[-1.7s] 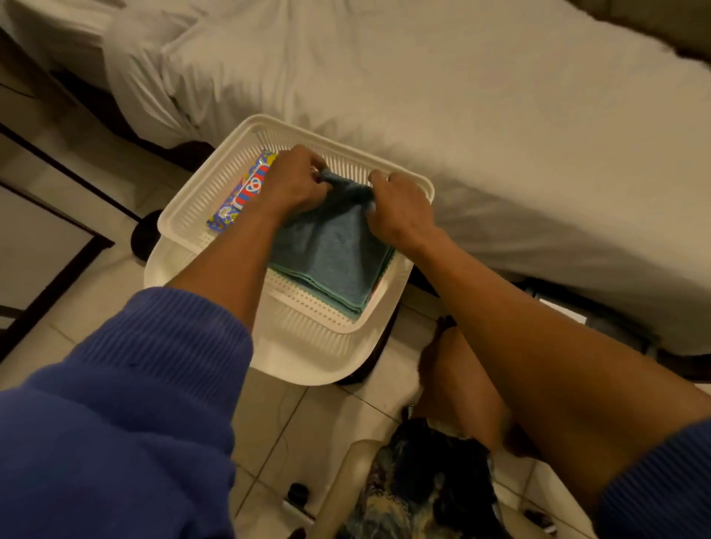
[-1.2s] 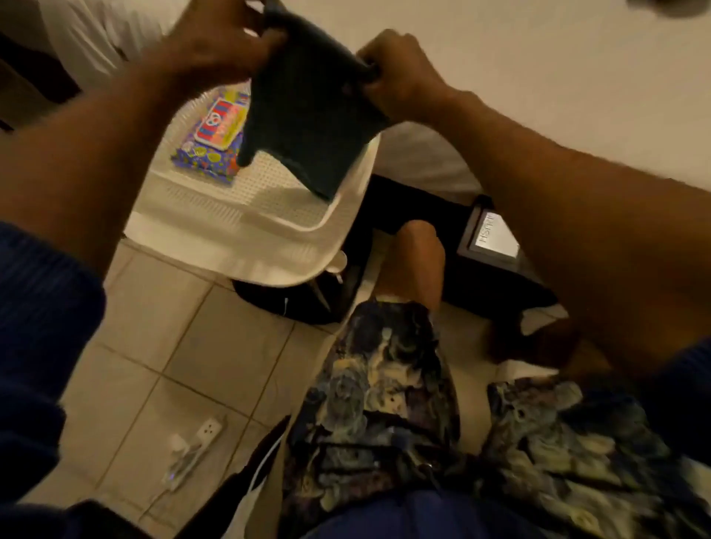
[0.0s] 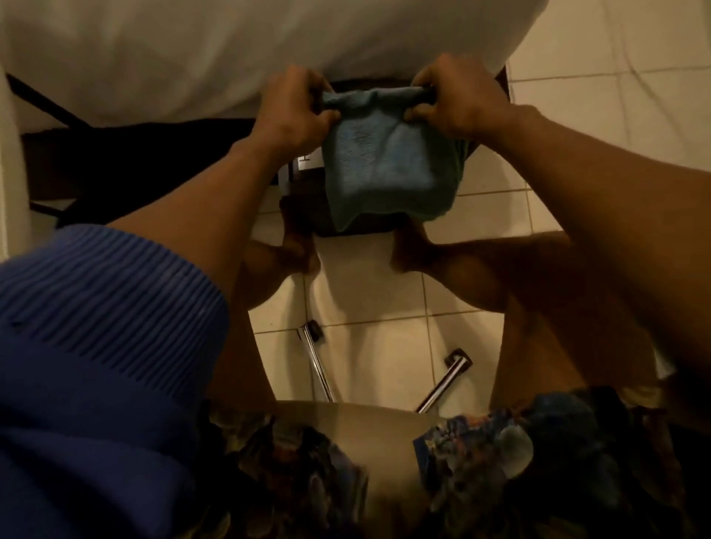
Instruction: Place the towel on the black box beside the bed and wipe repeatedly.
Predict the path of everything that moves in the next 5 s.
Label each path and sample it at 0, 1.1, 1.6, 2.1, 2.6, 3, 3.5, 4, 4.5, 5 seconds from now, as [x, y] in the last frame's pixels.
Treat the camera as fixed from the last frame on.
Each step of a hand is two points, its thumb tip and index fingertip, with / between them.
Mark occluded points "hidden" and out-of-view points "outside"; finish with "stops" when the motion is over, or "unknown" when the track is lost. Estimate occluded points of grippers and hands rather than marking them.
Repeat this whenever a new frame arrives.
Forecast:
blue folded towel: [389, 161] [385, 142] [384, 160] [389, 162] [397, 166] [394, 167] [396, 156] [399, 161] [399, 167] [394, 160]
left hand: [332, 114]/[324, 93] [316, 140]/[302, 99] [322, 145]/[310, 102] [322, 147]/[307, 104] [328, 147]/[312, 103] [330, 148]/[316, 103] [332, 148]/[318, 104] [332, 150]/[317, 105] [332, 148]/[320, 102] [318, 144]/[299, 102]
right hand: [408, 111]/[410, 99] [339, 147]/[370, 95] [342, 170]/[371, 120] [363, 158]/[391, 117] [366, 175]/[406, 132] [351, 179]/[401, 132] [350, 152]/[384, 104] [354, 155]/[388, 108] [353, 166]/[384, 119] [342, 167]/[371, 117]

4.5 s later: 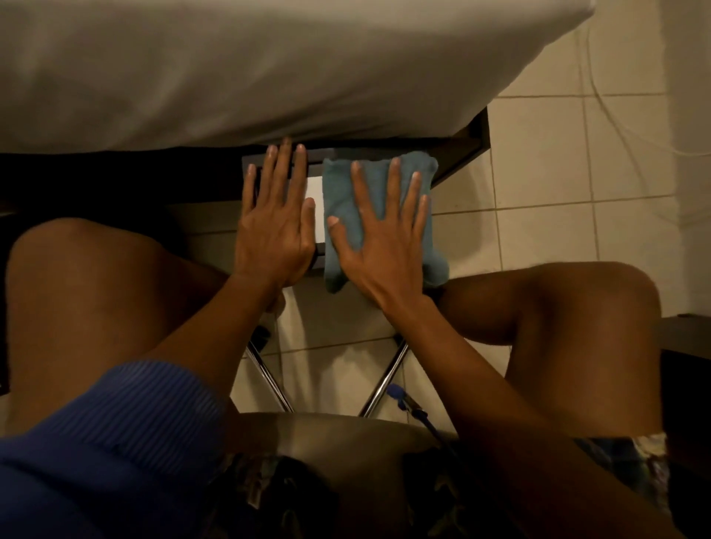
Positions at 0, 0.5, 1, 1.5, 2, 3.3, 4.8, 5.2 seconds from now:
blue folded towel: [381, 220] [375, 213] [377, 207] [371, 201] [379, 215] [386, 205] [402, 202] [399, 221]
left hand: [308, 198]/[295, 148] [293, 193]/[271, 146] [286, 189]/[267, 147] [299, 195]/[275, 148] [297, 193]/[277, 146] [296, 191]/[280, 144] [306, 193]/[286, 142] [307, 193]/[286, 142]
right hand: [332, 219]/[365, 167] [320, 219]/[351, 165] [327, 199]/[360, 145] [307, 192]/[325, 133] [328, 216]/[339, 165] [348, 179]/[386, 139] [388, 181]/[424, 143] [380, 208]/[417, 168]

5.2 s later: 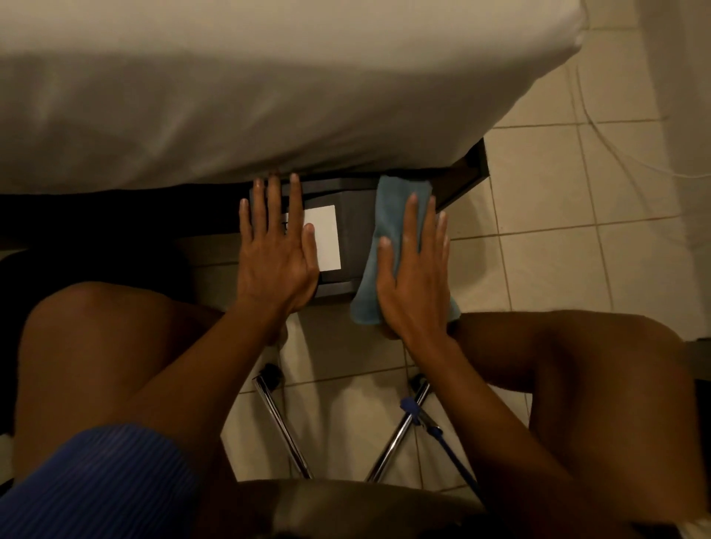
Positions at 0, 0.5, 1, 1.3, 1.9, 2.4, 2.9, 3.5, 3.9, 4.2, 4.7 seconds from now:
blue folded towel: [400, 250] [397, 239] [401, 249] [402, 248] [409, 238] [396, 237] [389, 245] [388, 233] [389, 231] [391, 229] [386, 234]
right hand: [381, 238]/[416, 198] [386, 224]/[412, 184] [390, 255]/[409, 212] [392, 239]/[416, 197] [402, 216]/[422, 179] [357, 220]/[382, 175] [351, 244]/[369, 198] [345, 211]/[365, 166] [343, 205]/[369, 162] [345, 211]/[370, 167] [343, 215]/[358, 169]

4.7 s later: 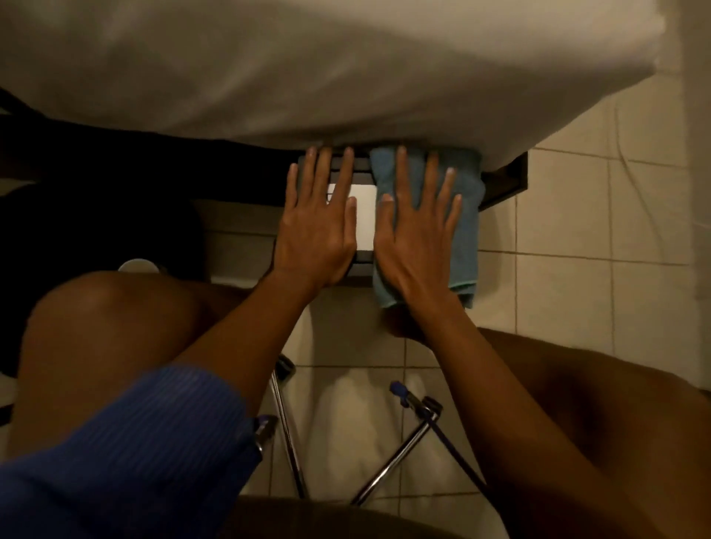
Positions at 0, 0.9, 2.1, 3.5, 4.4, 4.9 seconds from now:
blue folded towel: [425, 226] [420, 222] [436, 243] [430, 244] [437, 242] [442, 235]
right hand: [387, 199]/[410, 156] [374, 194]/[392, 149] [391, 229]/[417, 189] [376, 228]/[405, 187] [417, 220]/[453, 186] [424, 209]/[460, 173]

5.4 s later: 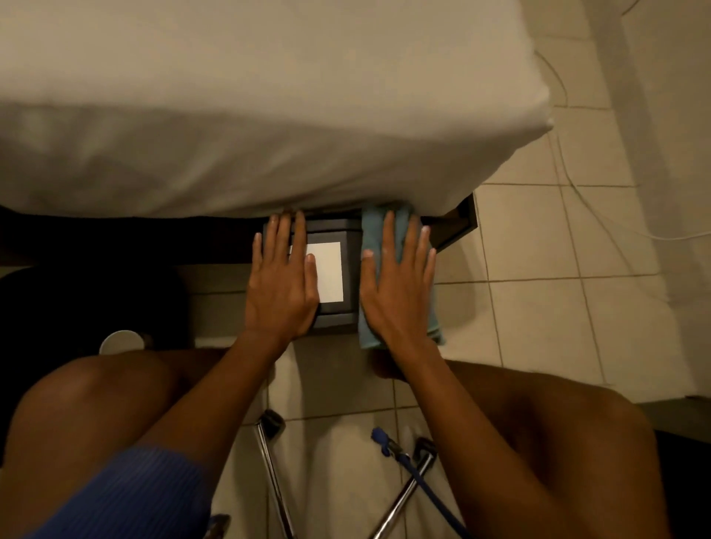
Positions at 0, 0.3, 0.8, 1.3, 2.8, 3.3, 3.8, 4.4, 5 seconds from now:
blue folded towel: [396, 276] [397, 273] [397, 280] [398, 283] [395, 280] [394, 280] [393, 280] [410, 298] [410, 289]
right hand: [369, 254]/[396, 219] [371, 248]/[395, 212] [372, 268]/[394, 229] [375, 260]/[401, 224] [366, 257]/[390, 218] [352, 278]/[364, 242] [385, 260]/[397, 235] [398, 314]/[411, 286] [411, 245]/[413, 231]

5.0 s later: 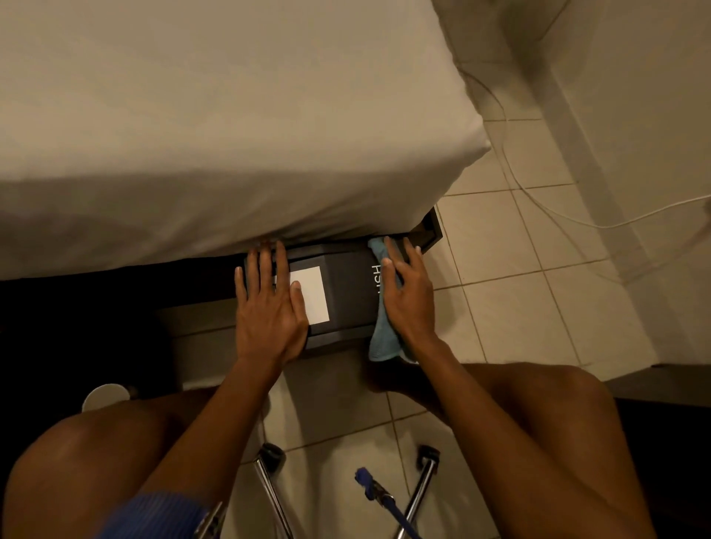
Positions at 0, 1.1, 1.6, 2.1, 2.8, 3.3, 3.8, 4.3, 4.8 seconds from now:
blue folded towel: [390, 302] [377, 305] [375, 306] [373, 301] [375, 299] [378, 298] [377, 306] [369, 300] [372, 304]
left hand: [293, 283]/[274, 245] [292, 282]/[274, 244] [291, 282]/[273, 245] [290, 282]/[275, 246] [293, 282]/[279, 245] [295, 284]/[279, 247] [295, 283]/[277, 247] [314, 283]/[304, 254] [341, 273]/[331, 258]
right hand: [385, 262]/[385, 248] [339, 333]/[338, 295] [335, 342]/[330, 305] [335, 336]/[327, 301] [347, 281]/[358, 246] [346, 275]/[355, 240] [341, 290]/[354, 252] [402, 246]/[407, 241] [394, 264]/[396, 275]

